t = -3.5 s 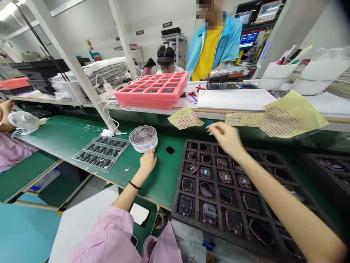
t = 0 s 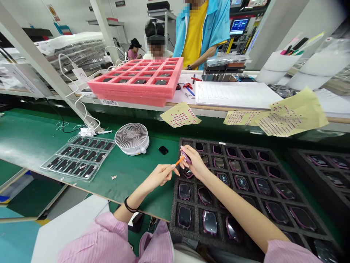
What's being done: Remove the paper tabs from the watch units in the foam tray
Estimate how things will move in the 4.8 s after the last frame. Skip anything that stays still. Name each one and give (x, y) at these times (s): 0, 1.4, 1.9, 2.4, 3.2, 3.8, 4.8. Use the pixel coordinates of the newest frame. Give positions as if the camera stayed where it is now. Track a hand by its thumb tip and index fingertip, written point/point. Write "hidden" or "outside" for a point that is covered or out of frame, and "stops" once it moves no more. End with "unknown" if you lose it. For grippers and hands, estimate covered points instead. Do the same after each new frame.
orange pry tool: (178, 162) (161, 155) (159, 168) (165, 164) (187, 158) (186, 159) (178, 155)
purple watch unit: (186, 156) (168, 164) (185, 145) (188, 145) stops
purple watch unit: (199, 147) (199, 147) (200, 147) (200, 146) (195, 154) (194, 155) (187, 164)
left hand: (176, 164)/(178, 175) (166, 159)/(164, 166) (160, 170)/(157, 179) (164, 167)/(165, 172) (186, 161)/(184, 172) (185, 161)/(184, 172) (183, 161)/(180, 169)
right hand: (181, 147)/(184, 153) (165, 156)/(163, 154) (187, 143)/(187, 142) (198, 144)/(200, 142) (190, 144)/(193, 150) (188, 145)/(192, 150) (186, 155)/(186, 152)

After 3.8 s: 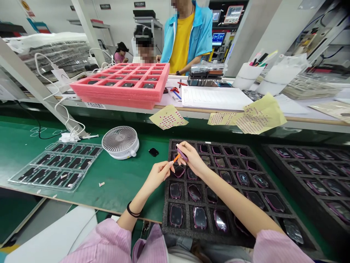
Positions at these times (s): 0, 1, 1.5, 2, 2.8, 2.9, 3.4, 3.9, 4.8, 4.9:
orange pry tool: (176, 159) (167, 155) (151, 169) (153, 164) (178, 162) (178, 162) (172, 158) (156, 164) (154, 165) (166, 166)
purple watch unit: (182, 154) (176, 164) (192, 146) stops
purple watch unit: (204, 148) (204, 148) (202, 147) (201, 145) (184, 157) (184, 157) (184, 157) (192, 153) (202, 148) (202, 148)
purple watch unit: (217, 150) (217, 150) (217, 150) (217, 150) (217, 150) (217, 150) (217, 150) (217, 150) (213, 146) (203, 150)
left hand: (174, 161)/(174, 172) (173, 161)/(170, 170) (155, 170)/(153, 179) (155, 166)/(157, 169) (177, 163)/(179, 173) (178, 163)/(179, 173) (174, 160)/(174, 171) (163, 165)/(157, 173) (156, 167)/(158, 172) (166, 168)/(169, 174)
right hand: (177, 145)/(180, 150) (175, 155)/(176, 153) (194, 144)/(194, 144) (193, 143)/(199, 144) (179, 148)/(182, 150) (179, 149)/(182, 150) (179, 149)/(183, 155) unknown

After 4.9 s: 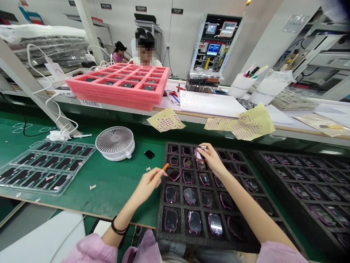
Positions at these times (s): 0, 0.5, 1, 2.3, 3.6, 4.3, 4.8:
orange pry tool: (164, 169) (184, 172) (183, 172) (146, 171) (190, 171) (171, 165) (142, 173)
purple watch unit: (200, 154) (191, 167) (191, 169) (212, 153) stops
purple watch unit: (223, 155) (223, 155) (223, 155) (222, 153) (196, 167) (203, 160) (225, 155)
left hand: (163, 171)/(166, 178) (182, 173)/(185, 184) (183, 173)/(185, 184) (151, 172)/(148, 180) (190, 171)/(189, 183) (177, 168)/(170, 177) (147, 174)/(143, 182)
right hand: (198, 149)/(200, 148) (185, 157)/(188, 162) (184, 158)/(188, 164) (215, 148)/(216, 150) (192, 157)/(189, 162) (203, 150)/(204, 153) (227, 150)/(228, 153)

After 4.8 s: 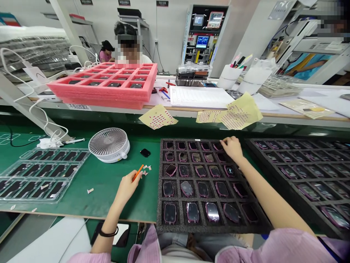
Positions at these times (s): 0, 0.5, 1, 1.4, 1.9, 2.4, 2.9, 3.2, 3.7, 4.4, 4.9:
orange pry tool: (138, 172) (153, 166) (191, 160) (190, 161) (190, 162) (182, 162) (142, 171) (140, 173) (154, 172) stops
purple watch unit: (226, 145) (226, 142) (197, 154) (197, 155) (198, 157) (193, 166) (229, 144) (229, 145) (232, 146) stops
purple watch unit: (236, 158) (236, 158) (236, 158) (236, 158) (236, 158) (236, 158) (236, 158) (236, 158) (235, 156) (237, 155) (236, 146)
left hand: (143, 172)/(140, 181) (153, 168)/(156, 170) (189, 163)/(191, 174) (188, 163)/(192, 175) (189, 165)/(193, 175) (189, 164)/(185, 171) (150, 171)/(145, 181) (145, 173)/(143, 174) (157, 171)/(156, 173) (157, 174)/(157, 178) (158, 174)/(159, 177)
right hand: (220, 142)/(221, 145) (221, 137)/(226, 137) (192, 144)/(196, 151) (192, 145)/(194, 152) (190, 147)/(192, 156) (186, 157)/(186, 158) (223, 140)/(224, 140) (226, 145)/(225, 145) (230, 155)/(232, 156) (230, 154)/(235, 152) (227, 141)/(233, 142)

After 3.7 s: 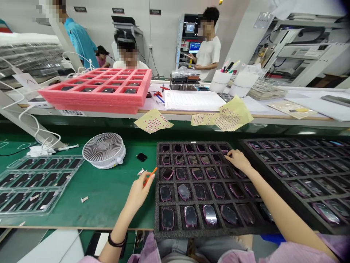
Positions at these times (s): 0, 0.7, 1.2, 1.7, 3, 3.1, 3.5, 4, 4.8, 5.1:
orange pry tool: (150, 176) (150, 179) (152, 178) (187, 169) (187, 168) (185, 167) (159, 168) (146, 171) (184, 165) (184, 164)
purple watch unit: (229, 157) (231, 156) (230, 147) (206, 166) (201, 168) (197, 172) (219, 152) (224, 155) (234, 160) (234, 160)
purple watch unit: (217, 159) (217, 159) (217, 159) (217, 159) (217, 159) (217, 159) (217, 159) (217, 159) (192, 161) (191, 160)
left hand: (154, 175)/(153, 177) (153, 179)/(154, 182) (154, 178)/(155, 181) (186, 171)/(187, 180) (189, 169)/(187, 180) (193, 170)/(188, 178) (166, 170)/(160, 179) (151, 170)/(149, 171) (183, 167)/(184, 177) (184, 167)/(184, 178)
right hand: (225, 156)/(227, 157) (225, 155)/(230, 153) (221, 142)/(227, 143) (196, 154)/(194, 155) (191, 159)/(193, 166) (189, 163)/(189, 166) (217, 149)/(216, 149) (223, 153)/(224, 156) (189, 152)/(189, 155) (187, 151)/(188, 157)

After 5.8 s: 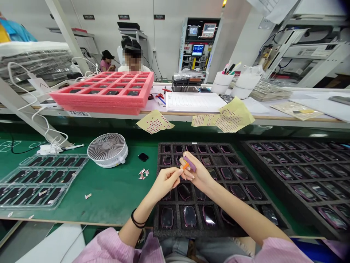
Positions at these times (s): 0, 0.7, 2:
orange pry tool: (185, 167) (175, 167) (173, 170)
purple watch unit: (189, 164) (184, 170) (220, 160)
purple watch unit: (206, 160) (206, 160) (196, 157)
left hand: (184, 169)/(185, 181) (183, 167)/(178, 177) (172, 171)/(174, 176)
right hand: (185, 154)/(187, 160) (182, 161)/(182, 162) (195, 153)/(193, 153)

